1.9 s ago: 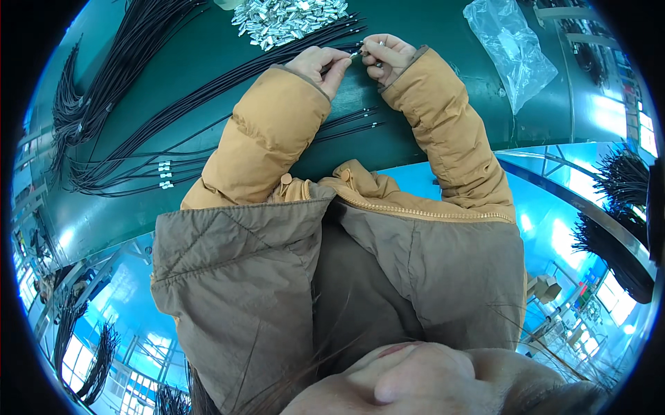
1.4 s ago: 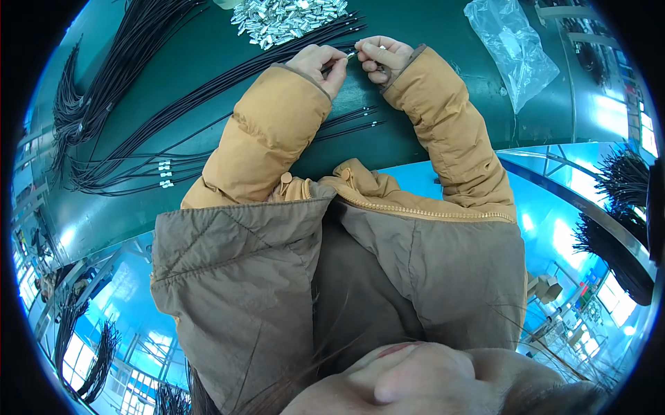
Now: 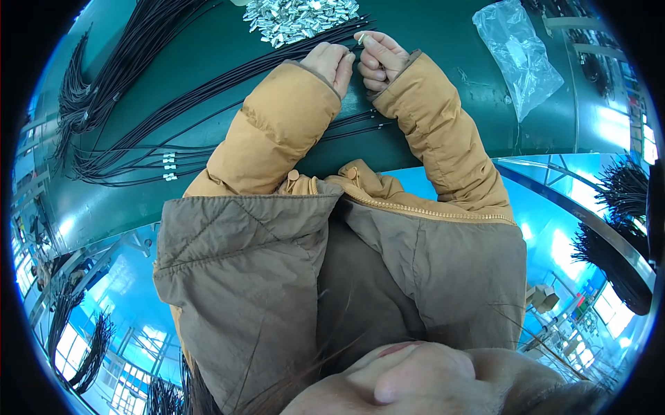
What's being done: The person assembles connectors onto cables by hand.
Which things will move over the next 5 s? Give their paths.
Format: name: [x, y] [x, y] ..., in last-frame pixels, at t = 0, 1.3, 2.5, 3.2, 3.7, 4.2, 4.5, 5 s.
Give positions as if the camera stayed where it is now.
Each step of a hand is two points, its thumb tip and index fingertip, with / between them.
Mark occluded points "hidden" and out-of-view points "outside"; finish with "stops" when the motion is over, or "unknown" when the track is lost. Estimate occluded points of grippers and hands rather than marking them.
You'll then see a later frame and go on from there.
black cable with metal tip: [226, 109] [222, 109] [223, 130] [232, 138] hidden hidden hidden hidden
handful of small metal connectors: [381, 67] hidden hidden hidden [419, 61] [419, 32] [390, 43] [412, 37]
left hand: [347, 57]/[346, 56] [346, 59]/[346, 46] [192, 138]/[192, 131] [215, 119]/[211, 109] [312, 94]/[311, 78] [353, 78]/[351, 70] [356, 79]/[353, 78] [351, 80]/[349, 77]
right hand: [367, 39]/[354, 33] [355, 59]/[349, 52] [394, 82]/[393, 83] [404, 69]/[404, 73] [408, 43]/[404, 44] [408, 9]/[413, 12] [382, 25]/[368, 17] [406, 16]/[397, 17]

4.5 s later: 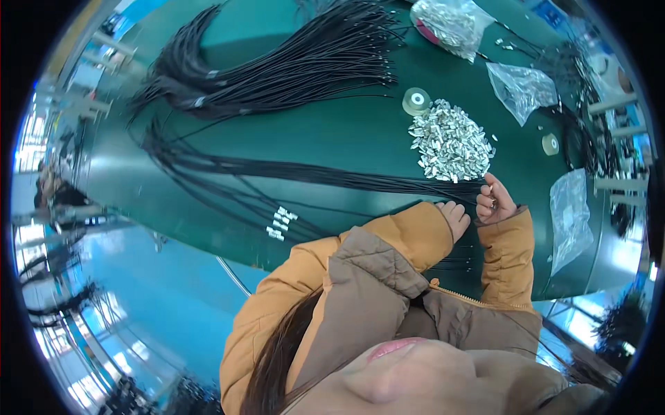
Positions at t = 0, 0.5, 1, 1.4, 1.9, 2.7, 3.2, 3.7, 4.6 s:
black cable with metal tip: [332, 211] [332, 211] [332, 211] [324, 205] [326, 204] [318, 201] stops
handful of small metal connectors: [495, 204] [508, 202] [505, 199] [507, 210] [509, 224] hidden hidden hidden hidden
left hand: [460, 224]/[458, 222] [460, 226]/[460, 224] [461, 221]/[461, 220] [464, 217]/[466, 212] [467, 221]/[470, 212] [485, 214]/[484, 213] stops
right hand: [495, 187]/[487, 176] [510, 181]/[504, 179] [509, 177]/[504, 177] [530, 201]/[526, 202] [507, 204]/[503, 206] [515, 199]/[510, 199] [517, 197]/[512, 196] [518, 196]/[513, 193] [512, 199]/[510, 200]

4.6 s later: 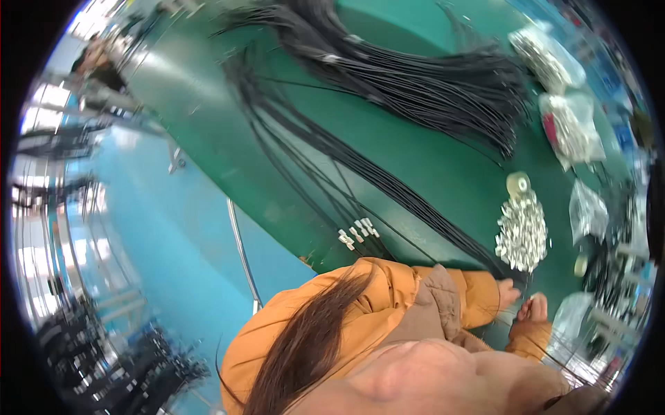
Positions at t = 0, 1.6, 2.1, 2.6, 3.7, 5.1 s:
black cable with metal tip: [384, 222] [385, 229] [412, 242] [412, 234] [409, 226] [418, 249]
left hand: [509, 297]/[511, 296] [500, 298]/[503, 297] [504, 289]/[512, 288] [501, 281]/[510, 281] [514, 299]/[513, 296] [500, 292]/[502, 291]
right hand: [536, 296]/[533, 295] [523, 298]/[522, 294] [522, 289]/[521, 281] [521, 287]/[520, 280] [521, 284]/[520, 275] [520, 291]/[516, 287]

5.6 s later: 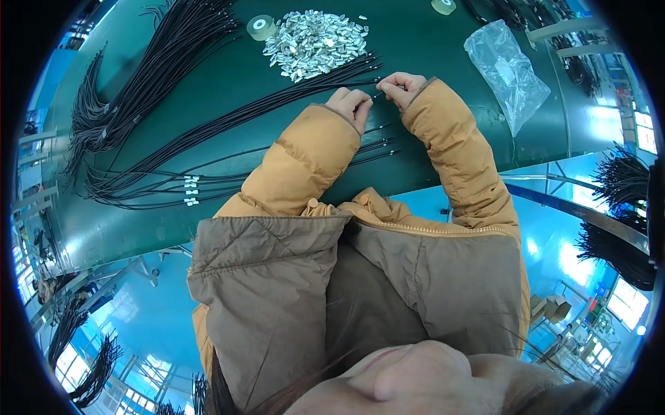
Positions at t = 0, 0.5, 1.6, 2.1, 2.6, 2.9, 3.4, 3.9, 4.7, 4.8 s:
black cable with metal tip: [239, 154] [239, 153] [239, 143] [264, 157] hidden hidden hidden hidden hidden hidden
left hand: [364, 104]/[365, 102] [370, 103]/[370, 100] [202, 160]/[201, 157] [208, 161]/[205, 149] [319, 96]/[315, 97] [336, 94]/[331, 90] [340, 84]/[338, 81] [348, 85]/[346, 84] [316, 100]/[314, 97] [316, 101]/[314, 97]
right hand: [382, 85]/[379, 86] [380, 85]/[375, 88] [393, 98]/[395, 103] [400, 114]/[398, 115] [421, 63]/[427, 69] [400, 67]/[401, 71] [417, 61]/[414, 65] [410, 65]/[406, 71] [421, 78]/[413, 83] [419, 80]/[411, 84]

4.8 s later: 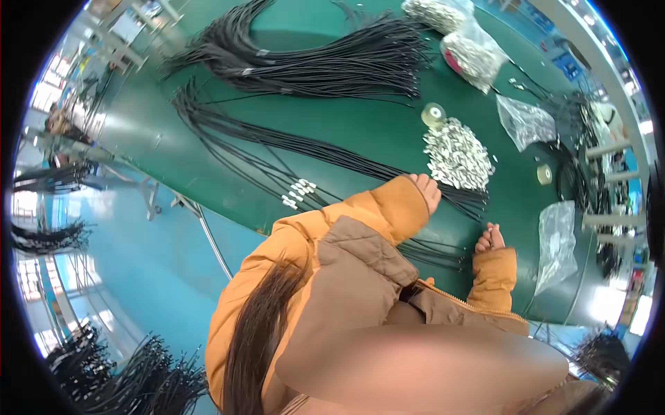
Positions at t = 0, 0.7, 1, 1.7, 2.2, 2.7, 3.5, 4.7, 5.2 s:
black cable with metal tip: hidden [375, 181] [388, 186] [390, 182] [397, 191] [389, 192] [390, 194] [384, 189] [386, 186]
handful of small metal connectors: hidden [485, 234] [488, 238] [490, 232] [503, 232] [486, 234] [488, 242] [485, 247] hidden
left hand: [428, 197]/[429, 194] [442, 215]/[442, 207] [458, 219]/[456, 217] [457, 211]/[459, 211] [471, 217]/[472, 216] [478, 223]/[482, 223] [470, 221]/[472, 220] [481, 229]/[483, 226] [479, 226]/[481, 225]

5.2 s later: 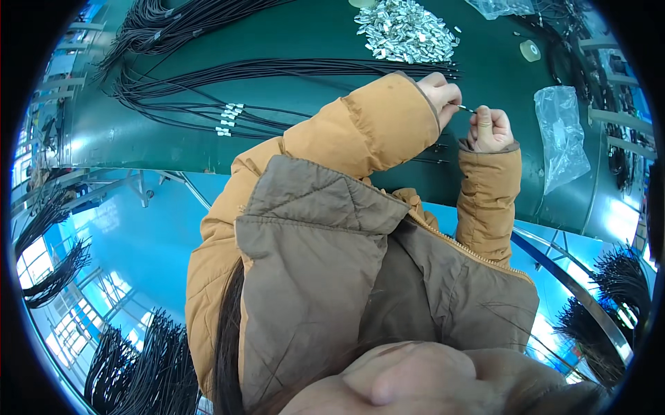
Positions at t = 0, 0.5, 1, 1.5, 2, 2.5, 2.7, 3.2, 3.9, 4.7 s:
black cable with metal tip: [317, 81] [327, 95] [297, 92] [295, 123] [330, 134] hidden hidden hidden hidden hidden
black cable with metal tip: hidden hidden hidden hidden [294, 70] [320, 76] [329, 76] stops
small silver metal connector: [462, 107] [307, 92] [263, 86] [240, 116] hidden hidden hidden hidden hidden hidden
left hand: [454, 109]/[455, 107] [304, 90]/[308, 88] [255, 81]/[259, 79] [236, 110]/[239, 104] [368, 77]/[370, 65] [422, 103]/[427, 98] [433, 106]/[433, 99] [434, 109]/[432, 104] [443, 112]/[446, 111] [440, 108]/[442, 107]
right hand: [484, 109]/[480, 115] [469, 114]/[466, 121] [460, 122]/[460, 130] [443, 149]/[449, 152] [456, 127]/[453, 122] [472, 111]/[469, 106] [468, 115]/[465, 110] [463, 112]/[459, 109] [447, 109]/[443, 107] [463, 112]/[457, 106]

